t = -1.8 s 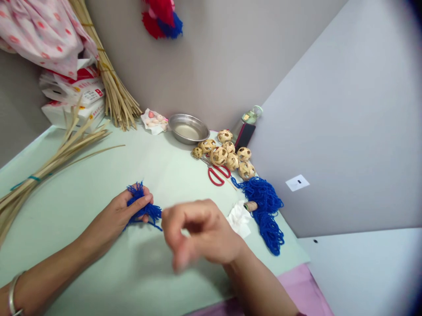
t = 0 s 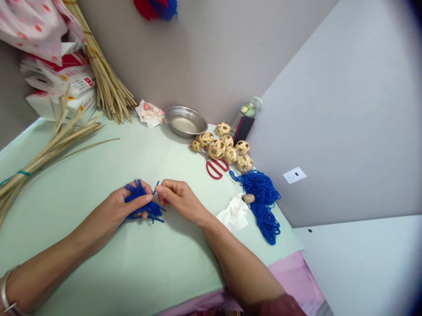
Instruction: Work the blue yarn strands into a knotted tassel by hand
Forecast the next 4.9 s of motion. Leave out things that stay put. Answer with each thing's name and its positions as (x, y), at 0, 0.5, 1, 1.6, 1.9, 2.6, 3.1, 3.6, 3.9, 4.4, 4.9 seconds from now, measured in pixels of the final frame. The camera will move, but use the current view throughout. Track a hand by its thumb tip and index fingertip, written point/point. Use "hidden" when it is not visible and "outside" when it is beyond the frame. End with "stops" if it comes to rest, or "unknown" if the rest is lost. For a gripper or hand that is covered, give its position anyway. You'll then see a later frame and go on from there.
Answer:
right hand: (148, 188)/(162, 202) (146, 193)/(164, 206) (144, 199)/(155, 196) (148, 200)/(152, 196) (149, 202)/(155, 198) (149, 196)/(157, 192) (147, 197)/(155, 194) (147, 191)/(156, 191) (150, 186)/(153, 190) (152, 183)/(155, 188) (145, 193)/(154, 192)

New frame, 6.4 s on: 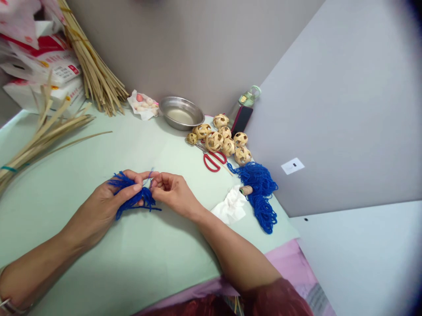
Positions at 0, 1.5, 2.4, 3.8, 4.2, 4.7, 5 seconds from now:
left hand: (146, 181)/(140, 188) (150, 186)/(144, 189) (152, 188)/(145, 190) (147, 180)/(139, 184) (154, 191)/(146, 189) stops
right hand: (147, 193)/(152, 190) (135, 191)/(148, 187) (140, 183)/(154, 193) (144, 192)/(149, 188) (140, 190)/(149, 185) stops

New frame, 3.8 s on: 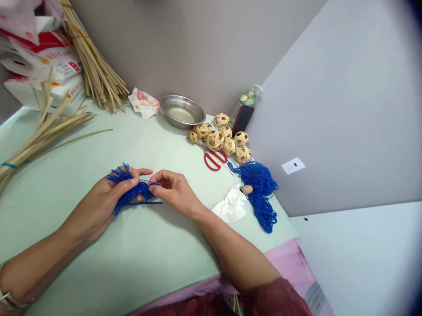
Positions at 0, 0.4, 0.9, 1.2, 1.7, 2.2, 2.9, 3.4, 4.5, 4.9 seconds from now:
left hand: (148, 178)/(140, 182) (155, 189)/(147, 187) (153, 186)/(145, 186) (155, 188)/(145, 189) (148, 180)/(145, 182) (154, 187)/(150, 184) (154, 192)/(148, 189) (151, 191)/(148, 192) (154, 193)/(147, 189) (153, 190)/(146, 187)
right hand: (145, 190)/(150, 186) (141, 188)/(150, 183) (138, 186)/(151, 187) (138, 188)/(150, 186) (145, 193)/(150, 190) (140, 186)/(153, 184) (140, 192)/(153, 188) (140, 194)/(152, 189) (139, 194)/(151, 189) (147, 194)/(152, 190)

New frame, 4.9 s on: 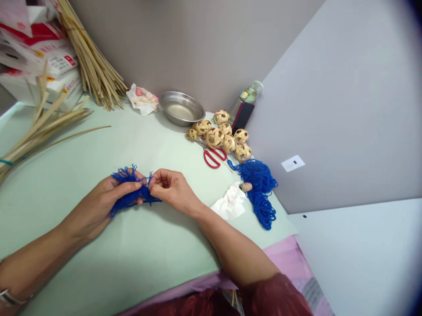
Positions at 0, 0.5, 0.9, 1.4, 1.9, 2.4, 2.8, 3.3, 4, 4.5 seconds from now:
left hand: (151, 187)/(145, 184) (153, 191)/(147, 183) (149, 181)/(147, 181) (155, 190)/(148, 183) (145, 176)/(142, 181) (153, 191)/(149, 183) (148, 178)/(143, 177) (151, 183)/(144, 182) (153, 187)/(146, 187) (150, 182)/(145, 184)
right hand: (146, 191)/(151, 187) (144, 191)/(151, 187) (146, 188)/(151, 187) (148, 186)/(151, 185) (146, 188)/(150, 187) (140, 184)/(148, 183) (142, 183)/(150, 183) (147, 180)/(151, 181) (140, 176)/(154, 184) (135, 183)/(149, 183)

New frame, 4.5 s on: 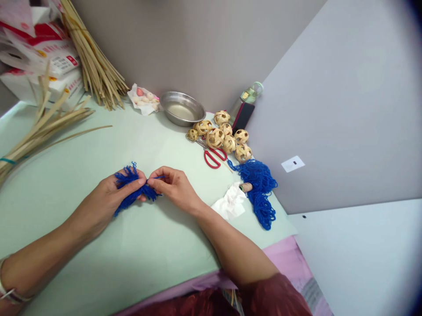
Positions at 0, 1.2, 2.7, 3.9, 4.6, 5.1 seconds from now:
left hand: (151, 182)/(145, 184) (153, 186)/(147, 183) (151, 186)/(146, 184) (151, 184)/(146, 185) (146, 172)/(142, 174) (153, 189)/(150, 181)
right hand: (136, 183)/(150, 182) (147, 188)/(152, 186) (144, 185)/(148, 182) (138, 185)/(149, 183) (147, 188)/(150, 185) (142, 176)/(146, 179)

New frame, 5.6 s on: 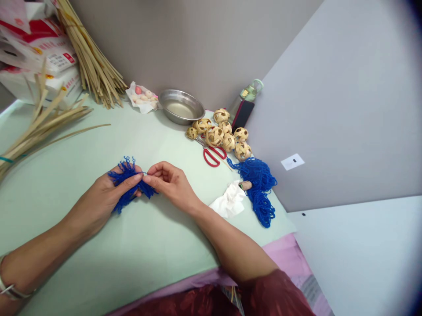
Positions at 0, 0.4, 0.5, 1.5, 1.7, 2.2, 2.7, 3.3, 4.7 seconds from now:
small blue yarn tassel: (129, 183) (135, 188) (132, 186) (120, 180) (126, 183) (130, 186) stops
left hand: (148, 177)/(142, 176) (151, 183)/(148, 184) (149, 179)/(145, 181) (141, 170)/(134, 169) (146, 174)/(140, 174) (148, 176)/(143, 181) (151, 184)/(145, 183) (151, 186)/(142, 187) (146, 182)/(142, 184)
right hand: (135, 179)/(149, 177) (145, 169)/(150, 166) (142, 172)/(151, 170) (130, 191)/(142, 189) (149, 164)/(156, 172) (139, 175)/(150, 180) (137, 185)/(148, 181) (143, 188)/(147, 185) (133, 182)/(148, 182)

